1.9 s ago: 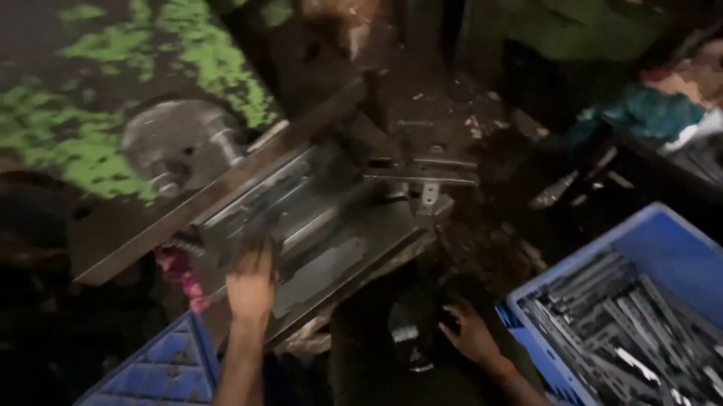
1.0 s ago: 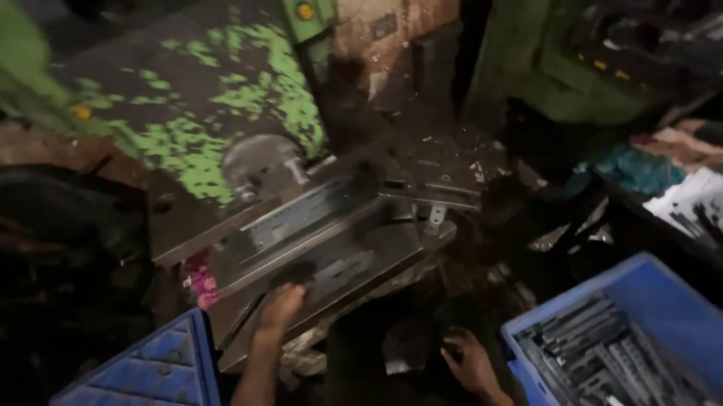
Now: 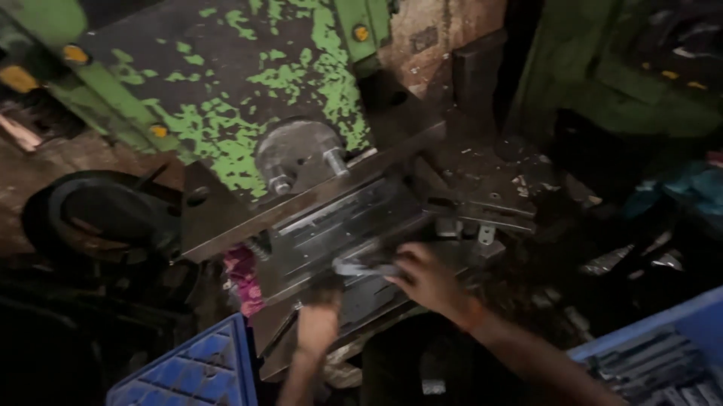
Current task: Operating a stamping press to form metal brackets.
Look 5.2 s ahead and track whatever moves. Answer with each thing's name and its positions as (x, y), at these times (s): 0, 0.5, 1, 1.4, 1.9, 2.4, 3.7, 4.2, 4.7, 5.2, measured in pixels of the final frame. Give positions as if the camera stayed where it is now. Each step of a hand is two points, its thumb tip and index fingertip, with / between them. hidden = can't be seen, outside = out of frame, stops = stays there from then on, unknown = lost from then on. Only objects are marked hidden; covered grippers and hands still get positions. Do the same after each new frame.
perforated metal strip: (378, 268) (546, 386) (542, 368) (455, 286) (334, 260) (517, 347) (394, 293) (348, 282) (568, 357) (521, 340)
perforated metal strip: (359, 300) (352, 218) (337, 223) (337, 223) (323, 232) (543, 320) hidden hidden hidden hidden
perforated metal strip: hidden (380, 301) (378, 291) (365, 288) (365, 302) (330, 221) (328, 240) (338, 260) (609, 345) (554, 323)
perforated metal strip: hidden hidden hidden hidden hidden (368, 297) hidden (360, 307) (339, 216) (326, 223)
left hand: (333, 309)/(337, 288) (367, 243)/(361, 223) (346, 310)/(359, 294) (345, 312)/(342, 315) (356, 323)/(359, 316) (329, 246)/(332, 236) (345, 321)/(346, 323) (338, 318)/(341, 314) (339, 232)/(340, 223) (342, 310)/(359, 302)
right hand: (391, 279)/(399, 265) (553, 364)/(533, 362) (537, 353)/(526, 357) (467, 297)/(472, 284) (344, 243)/(333, 227) (530, 332)/(512, 332) (421, 287)/(416, 270) (372, 265)/(365, 256) (572, 360)/(556, 342) (509, 341)/(509, 338)

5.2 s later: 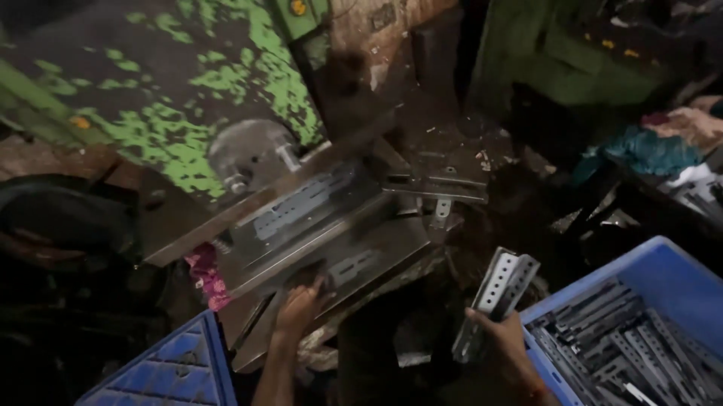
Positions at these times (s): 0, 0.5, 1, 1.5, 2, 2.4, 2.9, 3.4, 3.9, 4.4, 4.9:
perforated metal strip: (486, 307) (379, 279) (297, 256) (489, 328) (466, 332) (409, 310) (307, 258) (368, 301) (676, 318) hidden hidden
perforated metal strip: (300, 204) (300, 204) (285, 235) (471, 299) (454, 301) (382, 281) hidden hidden hidden hidden hidden
perforated metal strip: (341, 272) (326, 286) (330, 287) (300, 212) (293, 219) (293, 219) (276, 215) (348, 272) hidden hidden hidden
perforated metal strip: hidden hidden hidden (341, 277) (341, 277) (341, 277) (341, 277) (341, 277) (341, 277) (327, 287) (303, 213)
left hand: (317, 299)/(333, 290) (313, 302)/(315, 306) (323, 307)/(322, 311) (301, 226)/(302, 219) (334, 286)/(329, 278) (327, 287)/(319, 280) (321, 284)/(317, 279) (327, 305)/(319, 310) (314, 303)/(306, 289) (303, 318)/(299, 296) (295, 236)/(298, 233)
right hand: (474, 309)/(475, 306) (398, 271)/(392, 247) (319, 246)/(315, 241) (498, 334)/(499, 314) (482, 311)/(478, 295) (430, 305)/(417, 281) (330, 252)/(322, 236) (387, 305)/(385, 284) (645, 325)/(635, 342) (447, 340)/(455, 322) (453, 344)/(459, 330)

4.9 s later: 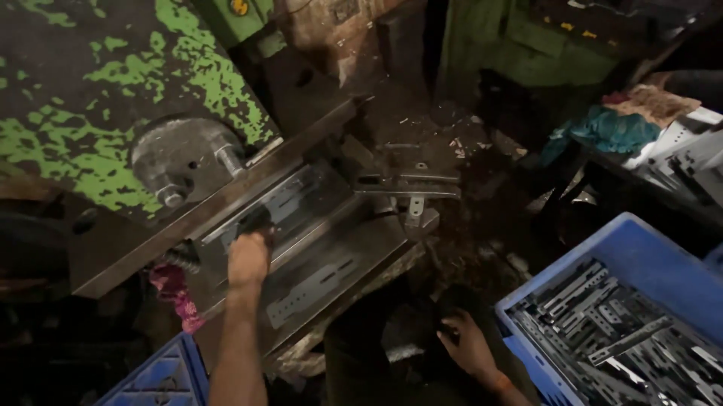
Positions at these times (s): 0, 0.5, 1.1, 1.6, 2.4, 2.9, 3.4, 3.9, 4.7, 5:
perforated metal strip: (269, 214) (256, 214) (256, 214) (277, 249) (467, 306) (414, 244) (261, 260) (417, 241) (454, 279) (423, 252)
perforated metal strip: (313, 291) (316, 273) (310, 283) (295, 292) (262, 211) (262, 211) (264, 215) (435, 236) (477, 270) hidden
perforated metal strip: hidden hidden hidden hidden (319, 267) (302, 267) (291, 281) (246, 219) (249, 212) (249, 212)
left hand: (263, 240)/(267, 236) (298, 307)/(291, 282) (298, 299)/(298, 302) (293, 307)/(290, 286) (314, 295)/(299, 276) (275, 293)/(275, 294) (294, 303)/(300, 283) (254, 236)/(253, 214) (298, 294)/(298, 296) (280, 295)/(279, 297)
right hand: (439, 335)/(444, 320) (432, 329)/(437, 317) (328, 250)/(330, 235) (289, 260)/(289, 241) (461, 292)/(452, 301) (408, 255)/(416, 244) (271, 230)/(253, 216) (414, 261)/(413, 259) (458, 284)/(456, 289) (413, 274)/(421, 264)

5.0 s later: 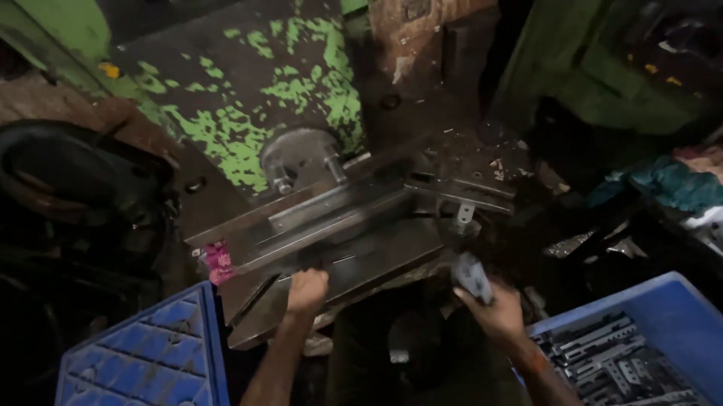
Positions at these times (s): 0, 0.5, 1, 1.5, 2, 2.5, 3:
perforated metal strip: (472, 277) (335, 241) (469, 259) (497, 334) (497, 283) (353, 268) (338, 274)
perforated metal strip: (316, 211) (313, 205) (492, 250) hidden hidden hidden hidden
perforated metal strip: (337, 265) (344, 281) (318, 206) (320, 205) (320, 205) (320, 205) (329, 260)
left hand: (324, 281)/(323, 283) (340, 290)/(339, 298) (316, 229)/(316, 210) (367, 268)/(363, 264) (355, 283)/(350, 271) (352, 287)/(344, 271) (356, 290)/(351, 282)
right hand: (459, 296)/(468, 288) (349, 235)/(342, 226) (452, 280)/(454, 264) (506, 331)/(491, 325) (464, 294)/(474, 288) (381, 260)/(375, 246) (361, 279)/(357, 260)

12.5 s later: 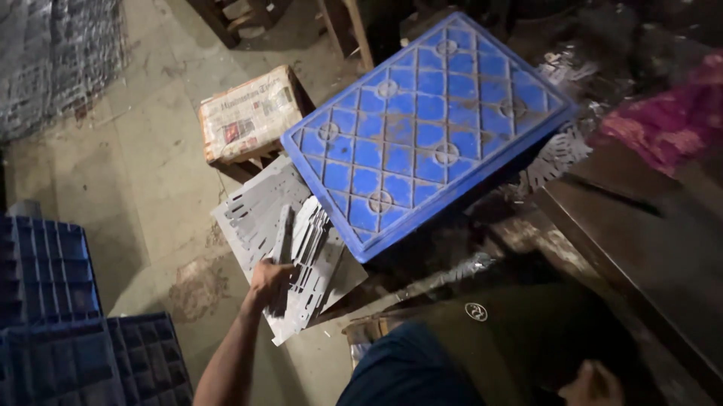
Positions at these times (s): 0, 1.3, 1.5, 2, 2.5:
stack of flat metal strips: (280, 254) (690, 295) (712, 317) (716, 339) (722, 342)
left hand: (293, 274)/(287, 280) (650, 292)/(665, 257) (646, 272)/(660, 252) (666, 266)/(676, 260) (656, 263)/(666, 263)
right hand: (578, 365)/(590, 366) (676, 315)/outside outside outside outside

